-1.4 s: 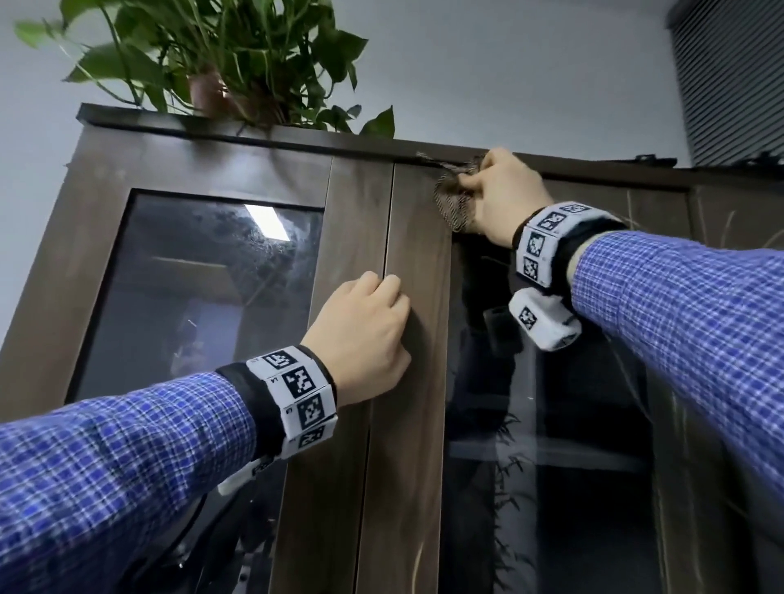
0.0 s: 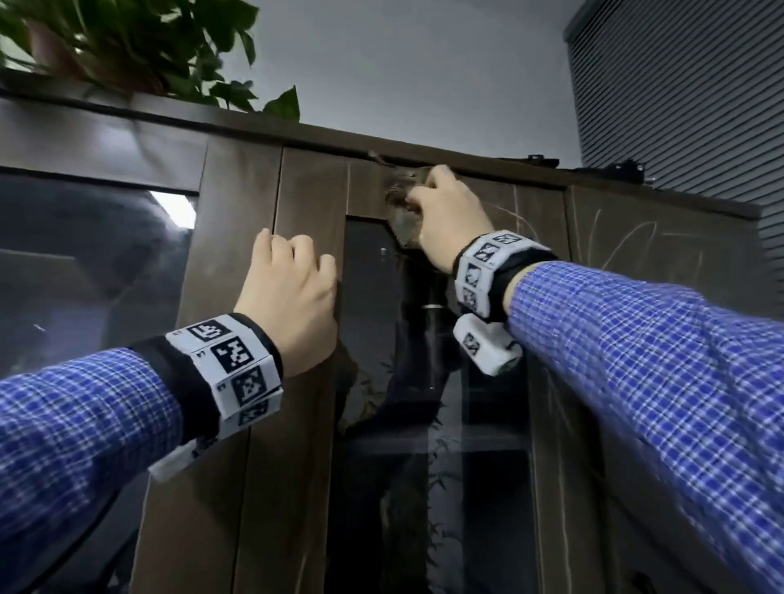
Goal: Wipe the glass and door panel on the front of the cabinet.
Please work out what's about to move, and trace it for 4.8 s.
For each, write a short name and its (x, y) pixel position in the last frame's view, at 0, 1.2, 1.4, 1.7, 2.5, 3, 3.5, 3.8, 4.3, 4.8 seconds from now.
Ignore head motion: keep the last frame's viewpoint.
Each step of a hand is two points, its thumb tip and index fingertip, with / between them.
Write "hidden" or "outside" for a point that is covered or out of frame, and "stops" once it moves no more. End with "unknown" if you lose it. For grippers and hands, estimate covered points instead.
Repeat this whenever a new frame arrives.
brown patterned cleaning cloth: (405, 205) (529, 303) (546, 444) (539, 379) (423, 296) (277, 509) (297, 577) outside outside outside
left hand: (324, 316)/(309, 291) (463, 379)/(453, 285) (500, 440)/(490, 327) (497, 472)/(498, 350) (313, 352)/(311, 313) (230, 404)/(262, 307) (263, 507)/(284, 412) outside/(266, 514) outside/(263, 517) outside/(263, 536)
right hand: (427, 215)/(416, 207) (560, 316)/(545, 309) (575, 457)/(558, 447) (565, 381)/(553, 376) (450, 296)/(434, 289) (308, 521)/(299, 525) (324, 578)/(307, 558) outside outside outside

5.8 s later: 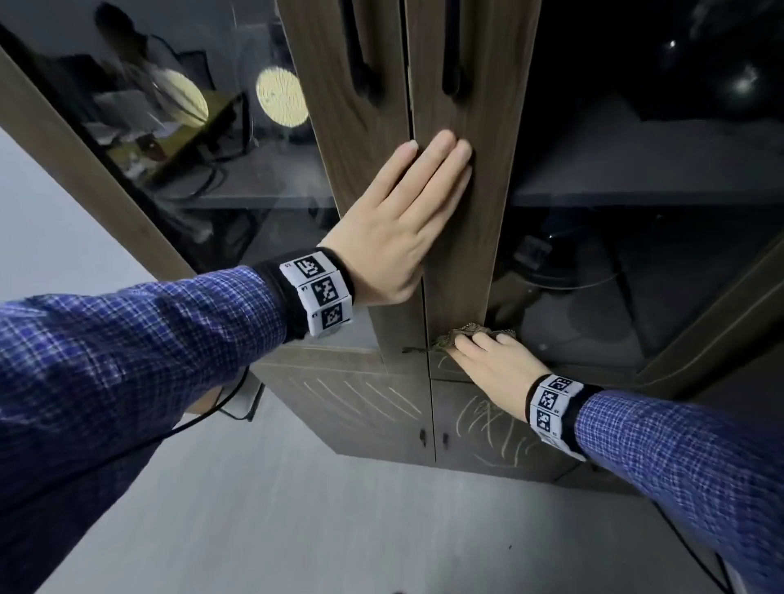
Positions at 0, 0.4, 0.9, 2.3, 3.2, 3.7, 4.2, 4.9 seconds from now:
brown patterned cleaning cloth: (458, 342) (443, 329) (475, 374) (570, 379) (529, 377) (577, 381) (631, 385) (656, 384)
left hand: (418, 254)/(458, 161) (440, 255)/(467, 166) (430, 301)/(469, 240) (491, 386)/(529, 345) (484, 368)/(536, 337) unknown
right hand: (487, 373)/(454, 345) (477, 359)/(444, 332) (493, 401)/(486, 390) (603, 408)/(584, 397) (539, 396)/(535, 391) unknown

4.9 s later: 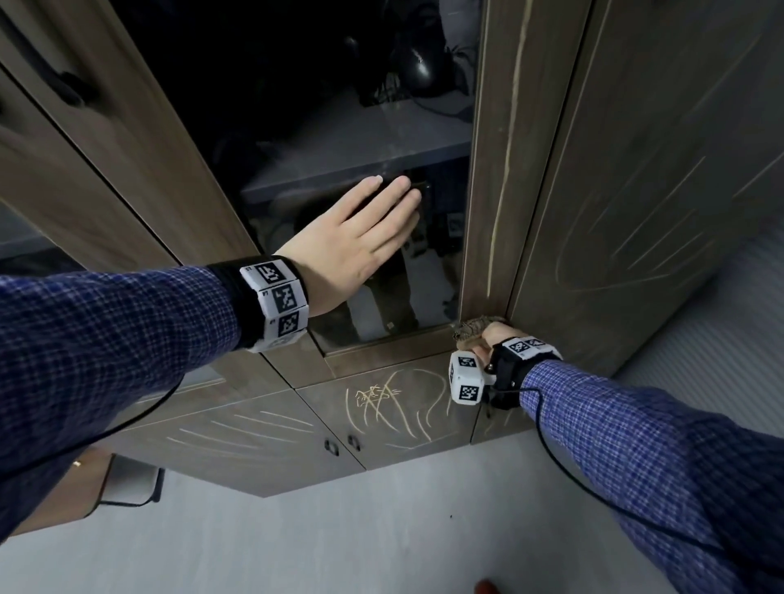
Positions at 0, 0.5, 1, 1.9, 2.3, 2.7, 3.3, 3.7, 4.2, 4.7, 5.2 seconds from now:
brown patterned cleaning cloth: (474, 331) (480, 283) (487, 216) outside outside (493, 151) outside (465, 247) (531, 223) outside hidden
left hand: (376, 251)/(416, 204) (407, 181)/(453, 116) (404, 192)/(454, 86) (418, 55)/outside (403, 57)/outside (409, 61)/outside (397, 69)/outside (412, 60)/outside outside unknown
right hand: (481, 341)/(465, 347) (495, 297)/(476, 296) (492, 223)/(486, 217) outside outside (526, 182)/(503, 162) outside (497, 257)/(490, 264) (582, 202)/(547, 201) outside unknown

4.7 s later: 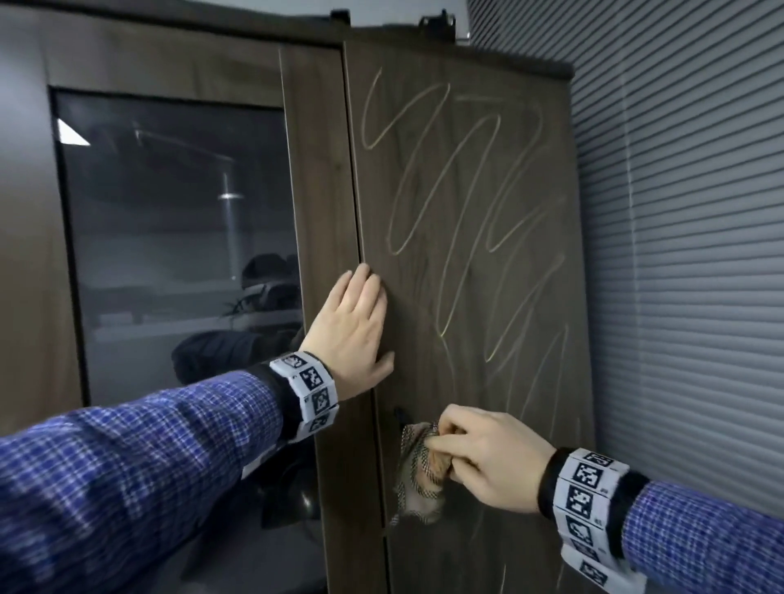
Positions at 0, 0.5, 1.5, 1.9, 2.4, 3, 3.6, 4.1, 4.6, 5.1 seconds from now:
brown patterned cleaning cloth: (420, 472) (432, 343) (390, 264) (398, 235) (384, 201) (357, 115) (432, 95) (379, 129) (555, 107) (424, 165)
left hand: (396, 355)/(373, 290) (390, 361)/(350, 281) (390, 348)/(350, 276) (397, 297)/(352, 200) (381, 285)/(349, 207) (373, 264)/(355, 207) (383, 249)/(350, 209) (402, 197)/(369, 201) (400, 187)/(385, 195) (394, 188)/(383, 189)
right hand: (453, 461)/(428, 451) (463, 335)/(443, 317) (422, 272)/(395, 248) (428, 242)/(404, 222) (409, 203)/(386, 189) (381, 121)/(358, 99) (449, 108)/(439, 98) (404, 152)/(386, 118) (544, 137)/(547, 128) (450, 181)/(434, 147)

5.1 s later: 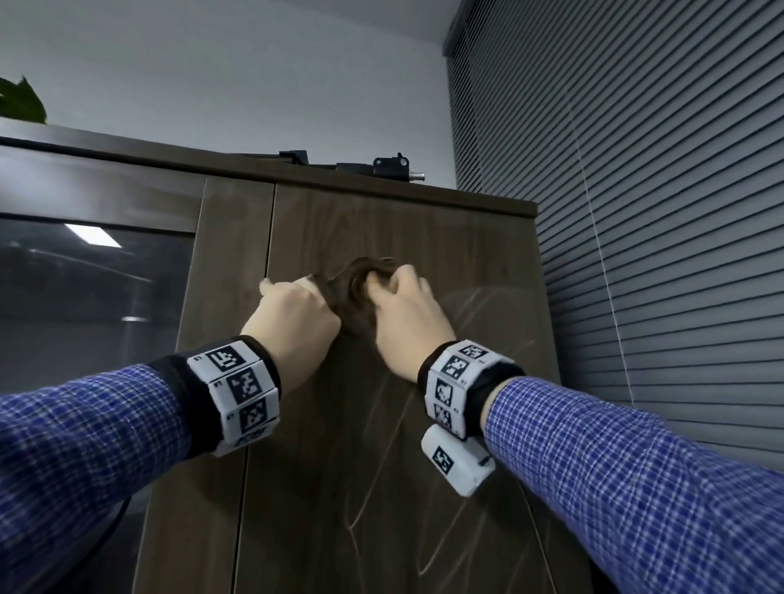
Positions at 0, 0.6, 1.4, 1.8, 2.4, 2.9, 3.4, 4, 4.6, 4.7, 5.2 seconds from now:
brown patterned cleaning cloth: (358, 291) (342, 318) (387, 370) (400, 369) (281, 542) (351, 573) (405, 417) (464, 427) (488, 431) (503, 384) (522, 485)
left hand: (308, 318)/(303, 317) (282, 403)/(272, 331) (292, 411)/(279, 330) (288, 409)/(274, 328) (290, 407)/(277, 327) (300, 486)/(301, 405) (339, 474)/(346, 394) (368, 475)/(368, 394) (383, 485)/(377, 393) stops
right hand: (387, 311)/(371, 272) (359, 351)/(353, 317) (397, 398)/(393, 377) (428, 393)/(418, 364) (333, 561)/(293, 515) (391, 583)/(359, 543) (438, 438)/(410, 398) (484, 449)/(460, 414) (513, 451)/(491, 409) (517, 411)/(500, 372) (550, 519)/(526, 468)

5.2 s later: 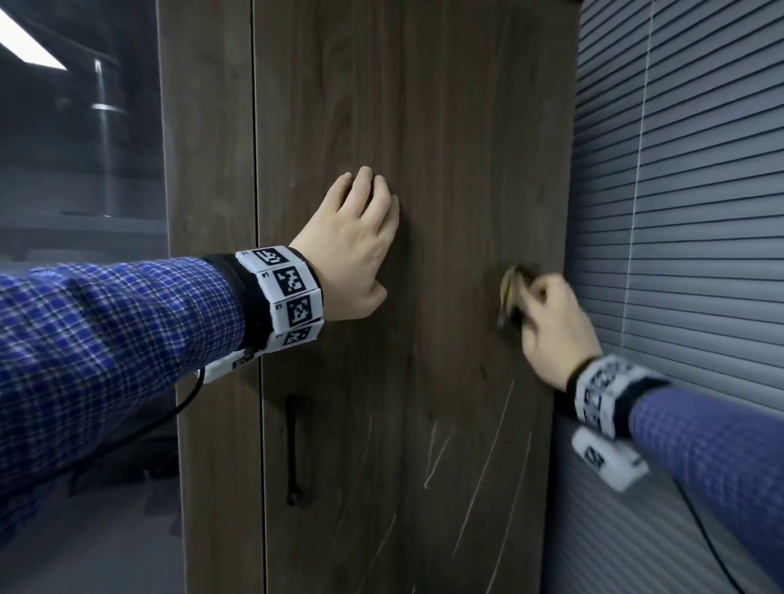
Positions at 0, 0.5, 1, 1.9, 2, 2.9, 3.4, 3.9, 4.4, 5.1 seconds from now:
brown patterned cleaning cloth: (513, 296) (473, 454) (371, 517) (374, 373) (388, 378) (432, 566) (458, 578) (514, 422) (509, 439) outside
left hand: (386, 282)/(385, 201) (382, 290)/(382, 211) (345, 382)/(355, 297) (326, 397)/(349, 325) (325, 396)/(350, 326) (376, 431)/(401, 370) (396, 446)/(406, 382) (395, 444)/(408, 379) (399, 445)/(410, 380) (400, 456)/(414, 381)
right hand: (533, 322)/(519, 283) (495, 480)/(473, 448) (411, 538)/(378, 522) (403, 388)/(383, 361) (411, 393)/(393, 375) (474, 569)/(442, 562) outside/(466, 579) (540, 442)/(524, 414) (533, 454)/(521, 435) outside

